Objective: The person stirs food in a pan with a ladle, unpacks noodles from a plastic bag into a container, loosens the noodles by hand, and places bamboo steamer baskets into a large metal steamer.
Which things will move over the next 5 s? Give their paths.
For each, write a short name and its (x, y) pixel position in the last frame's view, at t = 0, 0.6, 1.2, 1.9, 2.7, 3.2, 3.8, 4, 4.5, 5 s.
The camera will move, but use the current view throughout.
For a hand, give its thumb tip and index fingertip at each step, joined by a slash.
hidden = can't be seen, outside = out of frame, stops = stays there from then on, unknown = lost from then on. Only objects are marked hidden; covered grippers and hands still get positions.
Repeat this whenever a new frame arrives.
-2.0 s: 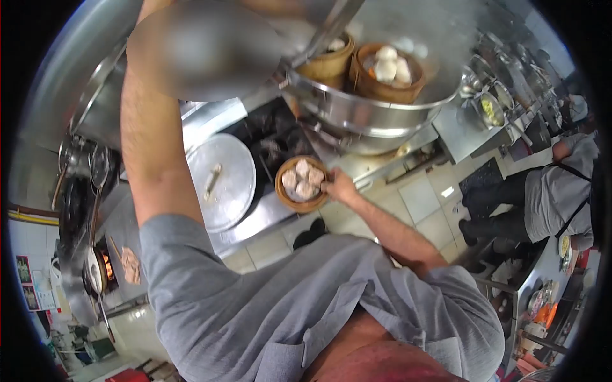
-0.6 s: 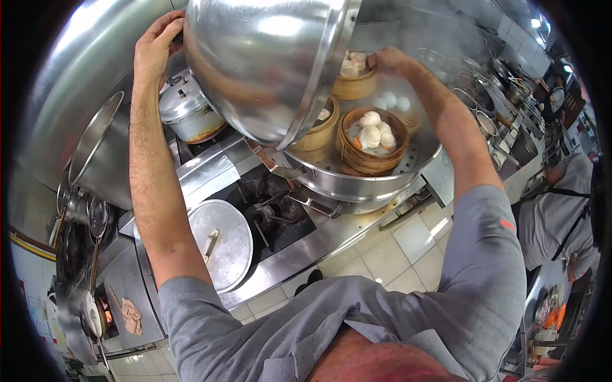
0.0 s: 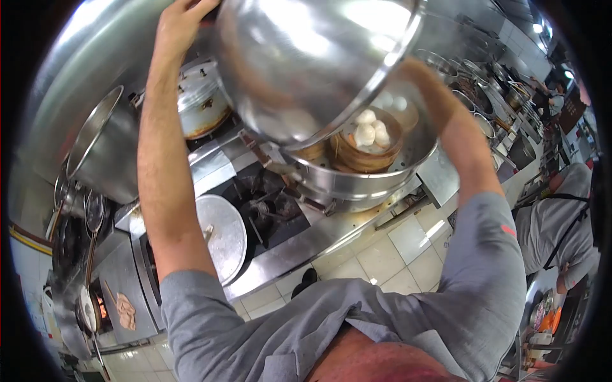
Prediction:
domed steel steamer lid: (314, 62) (390, 96) hidden hidden (267, 175) stops
white plastic container: hidden hidden hidden hidden hidden outside (87, 355) (84, 351) stops
metal ladle with wooden handle: (94, 337) (94, 337) (94, 337) (94, 337) (94, 337) (100, 339) (103, 338) (104, 344) (104, 327) (106, 322)
bundle of pale noodles: hidden hidden hidden hidden hidden outside (87, 356) (83, 352) stops
left hand: outside (394, 52)/(382, 35) outside outside unknown
right hand: (377, 68)/(375, 66) (421, 247)/(414, 242) (204, 360)/(203, 357) outside (101, 365)/(103, 354) (105, 361)/(103, 357) (95, 351)/(95, 350) (95, 356)/(94, 355) (103, 356)/(100, 348) (90, 352)/(87, 344)

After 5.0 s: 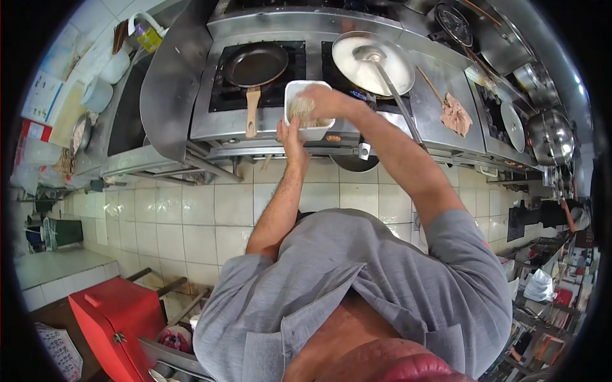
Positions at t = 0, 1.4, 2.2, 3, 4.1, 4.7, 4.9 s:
white plastic container: (309, 107) (302, 125) (349, 222) (351, 261) (345, 266) (347, 277) (345, 274)
bundle of pale noodles: (302, 109) (292, 128) (342, 241) (342, 273) (331, 267) (334, 278) (332, 273)
left hand: (295, 120)/(286, 115) (282, 131)/(283, 122) (323, 208)/(324, 199) (328, 235)/(331, 225) (326, 237)/(330, 224) (329, 245)/(333, 233) (327, 244)/(331, 231)
right hand: (311, 122)/(301, 104) (294, 140)/(293, 130) (341, 233)/(330, 214) (333, 262)/(328, 245) (330, 251)/(333, 235) (329, 259)/(335, 243) (329, 263)/(334, 239)

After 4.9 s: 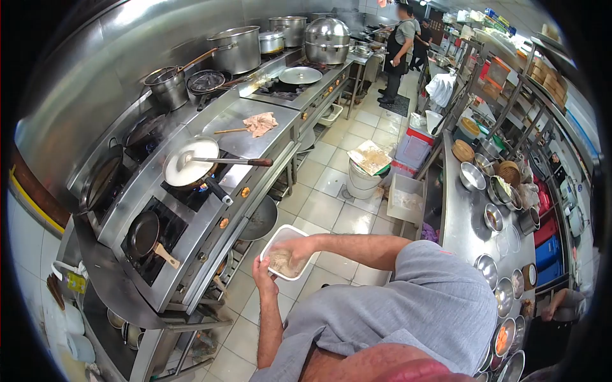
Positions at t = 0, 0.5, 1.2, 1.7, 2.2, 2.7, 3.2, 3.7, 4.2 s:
white plastic container: (288, 252) (297, 247) (286, 250) (284, 255) (276, 257) (282, 255) stops
right hand: (291, 267)/(275, 254) (297, 262)/(283, 251) (275, 264)/(281, 258) (275, 261)/(268, 256) (283, 272)/(263, 261) (280, 267)/(272, 255) (274, 255)/(271, 252) (288, 266)/(262, 259) (279, 262)/(269, 256)

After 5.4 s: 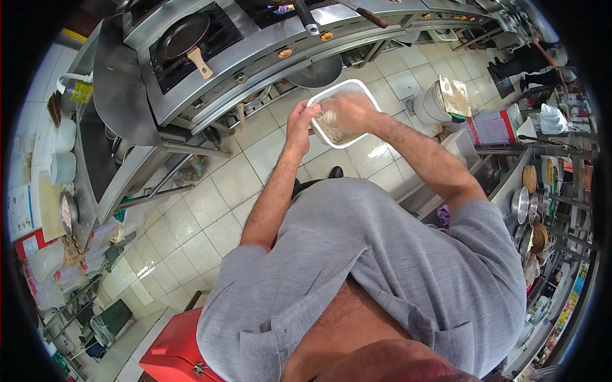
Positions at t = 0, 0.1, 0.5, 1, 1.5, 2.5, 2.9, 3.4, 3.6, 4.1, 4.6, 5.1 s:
bundle of pale noodles: (332, 123) (332, 123) (332, 123) (335, 126) (335, 104) (340, 105) (330, 121) (331, 128) (330, 127) (328, 113) (332, 130) (336, 129)
left hand: (314, 107)/(316, 101) (315, 107)/(316, 101) (314, 108)/(314, 103) (316, 111)/(314, 105) (331, 115)/(320, 102) (332, 118)/(323, 106) (321, 120)/(311, 109) (314, 122)/(308, 114) (313, 122)/(308, 113) (320, 119)/(311, 106) (317, 121)/(311, 113) (322, 122)/(316, 113)
right hand: (331, 123)/(324, 111) (328, 121)/(328, 109) (334, 114)/(332, 105) (328, 112)/(331, 107) (331, 123)/(330, 105) (328, 119)/(338, 102) (324, 124)/(326, 108) (329, 112)/(328, 99) (326, 118)/(324, 100) (331, 133)/(313, 113) (327, 129)/(334, 113) (340, 124)/(331, 108)

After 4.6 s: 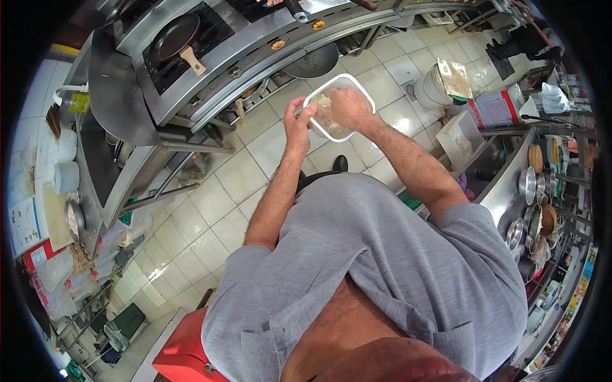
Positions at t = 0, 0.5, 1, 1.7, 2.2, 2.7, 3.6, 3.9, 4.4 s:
white plastic container: (338, 107) (342, 107) (343, 108) (316, 110) (224, 146) (227, 108) (312, 91) (304, 96) (250, 125)
bundle of pale noodles: (328, 114) (332, 113) (335, 104) (311, 107) (227, 149) (231, 120) (307, 103) (296, 103) (244, 138)
left hand: (312, 106)/(306, 99) (317, 107)/(311, 99) (318, 107)/(314, 99) (290, 112)/(286, 108) (206, 164)/(206, 161) (209, 126)/(206, 122) (285, 97)/(282, 92) (278, 101)/(273, 95) (227, 139)/(227, 133)
right hand: (323, 113)/(329, 97) (336, 108)/(326, 93) (336, 129)/(335, 124) (317, 131)/(315, 129) (103, 149)/(91, 141) (243, 128)/(220, 126) (303, 93)/(299, 87) (299, 117)/(292, 108) (246, 140)/(243, 136)

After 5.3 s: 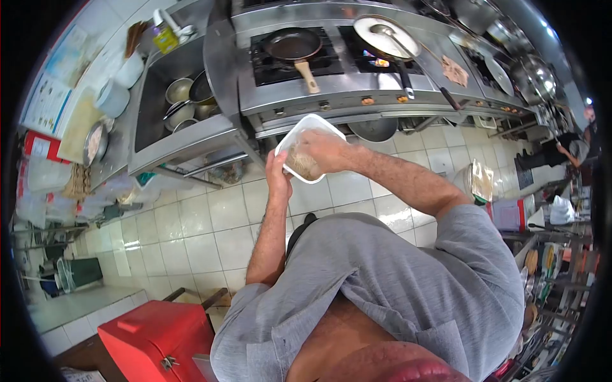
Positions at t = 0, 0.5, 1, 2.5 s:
white plastic container: (311, 148) (381, 149) (382, 150) (390, 161)
bundle of pale noodles: (304, 160) (372, 156) (377, 158) (383, 169)
left hand: (284, 153)/(285, 147) (358, 143)/(353, 140) (365, 140)/(363, 139) (371, 151)/(366, 147)
right hand: (316, 168)/(300, 151) (366, 155)/(364, 143) (383, 165)/(370, 140) (378, 149)/(381, 153)

